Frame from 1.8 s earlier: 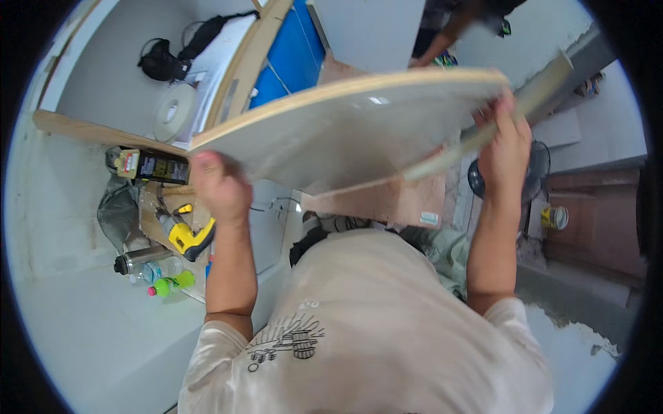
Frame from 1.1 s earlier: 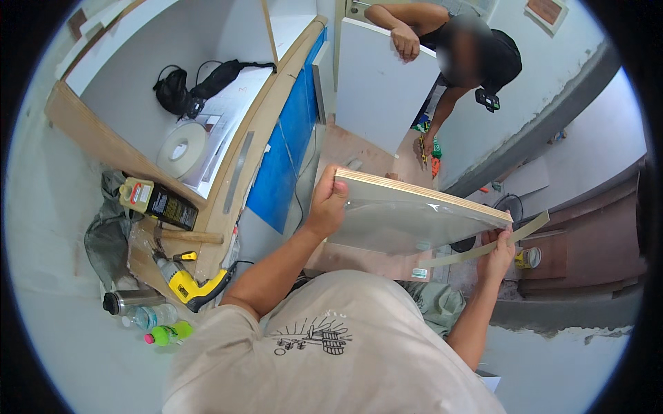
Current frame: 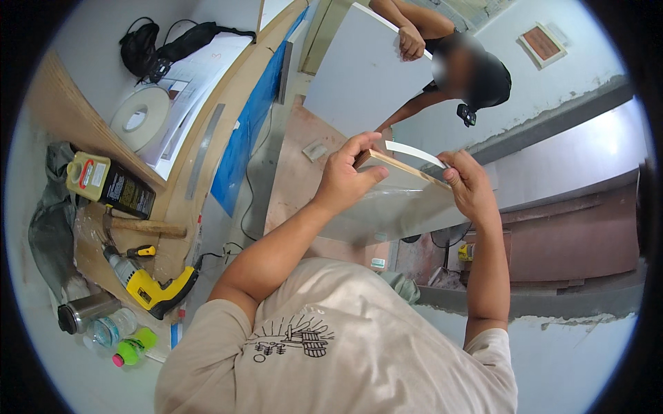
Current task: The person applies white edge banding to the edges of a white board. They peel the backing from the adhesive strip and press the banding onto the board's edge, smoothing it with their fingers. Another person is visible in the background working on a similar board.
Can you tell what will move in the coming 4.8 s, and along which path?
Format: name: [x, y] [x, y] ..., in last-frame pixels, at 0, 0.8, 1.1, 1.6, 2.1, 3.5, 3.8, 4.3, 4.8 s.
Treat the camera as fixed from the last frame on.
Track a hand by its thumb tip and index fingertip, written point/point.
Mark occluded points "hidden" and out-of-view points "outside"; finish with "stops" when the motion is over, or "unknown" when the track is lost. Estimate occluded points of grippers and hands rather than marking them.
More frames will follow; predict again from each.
white laminated board: [402, 205] [394, 209] [396, 215] [407, 206] [399, 208] [402, 210] [399, 209] [397, 215] [388, 215]
white edge banding strip: [420, 154] [400, 162] [453, 193] [434, 160] [421, 170] [431, 176] [432, 175] [455, 183] [445, 176]
left hand: [386, 171]/[377, 136] [353, 146]/[354, 137] [350, 138]/[355, 132] [347, 136]/[351, 129] [360, 148]/[359, 137] [355, 145]/[356, 139] [366, 147]/[365, 142] [370, 149]/[370, 142] [362, 139]/[367, 134]
right hand: [443, 167]/[441, 159] [409, 176]/[410, 164] [408, 178]/[407, 162] [456, 182]/[449, 165] [453, 189]/[444, 175] [450, 192]/[446, 177] [459, 194]/[450, 179] [405, 165]/[402, 151] [396, 155]/[392, 146]

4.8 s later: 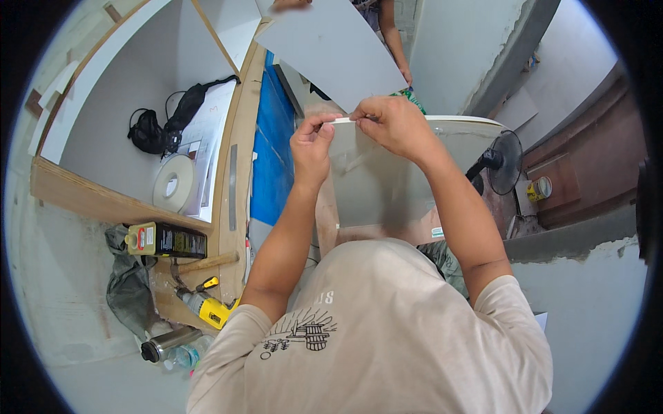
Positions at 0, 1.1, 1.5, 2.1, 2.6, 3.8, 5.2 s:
white laminated board: [388, 181] [387, 182] [386, 178] [383, 179] [384, 180] [391, 187] [404, 174]
white edge banding strip: [430, 118] [428, 115] [430, 117] [361, 125] [364, 126] [444, 128] [409, 126]
left hand: [331, 123]/[334, 117] [322, 125]/[320, 120] [313, 122]/[312, 123] [348, 133]/[337, 115] [352, 131]/[343, 119] [335, 137]/[333, 127] [337, 133]/[334, 125]
right hand: [365, 122]/[361, 116] [360, 120]/[359, 114] [364, 119]/[364, 115] [373, 126]/[372, 122] [377, 127]/[374, 122] [362, 136]/[364, 131] [469, 110]/[456, 104]

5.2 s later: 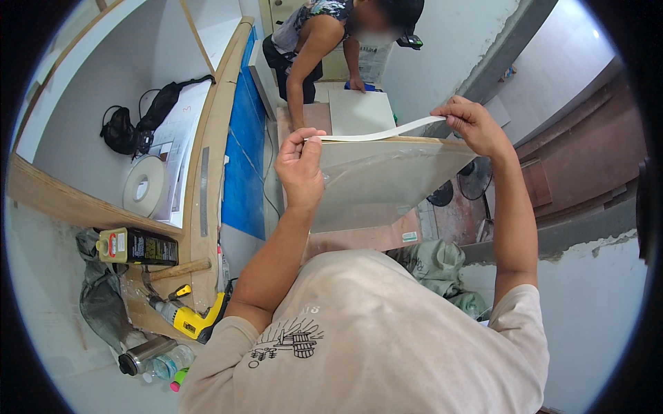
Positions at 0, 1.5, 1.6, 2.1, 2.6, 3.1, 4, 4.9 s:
white edge banding strip: [388, 134] [388, 132] [388, 131] [382, 128] [364, 95] [375, 119] [375, 129] [379, 131]
left hand: [316, 138]/[313, 130] [328, 134]/[320, 128] [328, 133]/[322, 128] [319, 134]/[311, 128] [314, 130]/[308, 124] [318, 131]/[309, 123] [323, 132]/[316, 123] [323, 134]/[314, 123]
right hand: [448, 120]/[436, 113] [433, 131]/[428, 123] [433, 131]/[428, 123] [442, 112]/[438, 104] [424, 59]/[414, 62] [399, 120]/[391, 115] [404, 133]/[394, 124] [406, 134]/[394, 126]

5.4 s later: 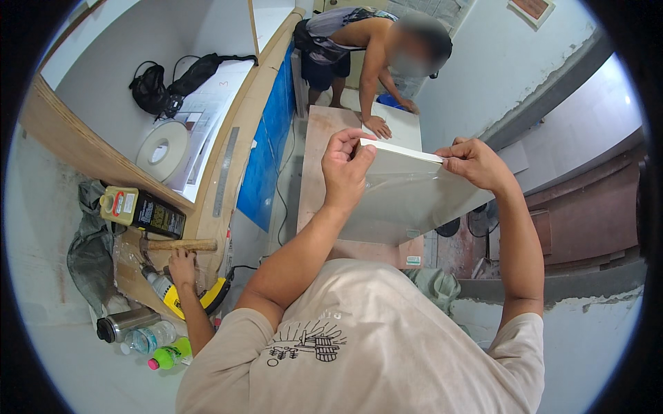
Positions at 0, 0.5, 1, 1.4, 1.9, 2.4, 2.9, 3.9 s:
white edge banding strip: [425, 156] [426, 158] [423, 155] [422, 152] [423, 149] [420, 147] [420, 145] [419, 141]
left hand: [373, 147]/[362, 133] [373, 147]/[364, 136] [370, 145]/[359, 136] [367, 143]/[356, 135] [364, 137]/[363, 132] stops
right hand: [448, 166]/[436, 154] [447, 166]/[438, 155] [446, 165]/[435, 154] [443, 160]/[433, 151] [438, 156]/[429, 146] [439, 153]/[429, 146] [438, 151]/[429, 144] [435, 148]/[427, 140]

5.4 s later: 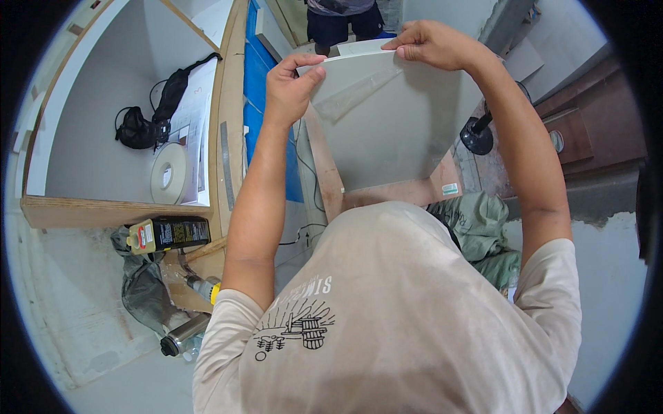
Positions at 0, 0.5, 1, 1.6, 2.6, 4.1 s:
left hand: [324, 68]/[322, 59] [325, 64]/[326, 60] [326, 61]/[326, 61] [329, 62]/[322, 62] [330, 55]/[329, 54] [366, 52]/[361, 48]

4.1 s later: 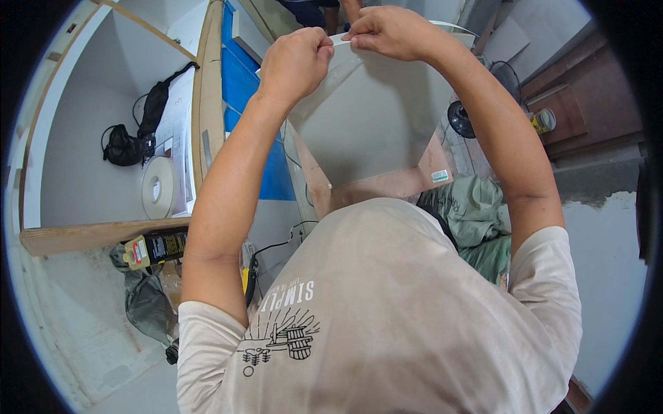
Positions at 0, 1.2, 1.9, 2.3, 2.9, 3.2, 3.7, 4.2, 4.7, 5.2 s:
white laminated board: [368, 112] [360, 111] [362, 112] [367, 115] [374, 114] [370, 113] [363, 123] [365, 147] [398, 150] [403, 138]
white edge banding strip: [344, 41] [342, 39] [345, 45] [351, 45] [356, 51] [356, 51] [365, 86] [371, 123] [395, 138] [403, 129]
left hand: [330, 47]/[324, 44] [294, 54]/[301, 47] [244, 78]/[249, 76] [332, 55]/[323, 52] [311, 67]/[310, 59] [311, 68]/[313, 59] [307, 113]/[304, 103] [316, 150]/[309, 149] [375, 160]/[377, 137] [376, 146]/[378, 134]
right hand: [356, 44]/[355, 37] [354, 40]/[350, 34] [359, 45]/[354, 38] [362, 47]/[356, 41] [368, 50]/[364, 44] [368, 50]/[363, 43] [394, 87]/[381, 73] [412, 127]/[395, 106] [418, 149]/[404, 126] [435, 136]/[422, 117]

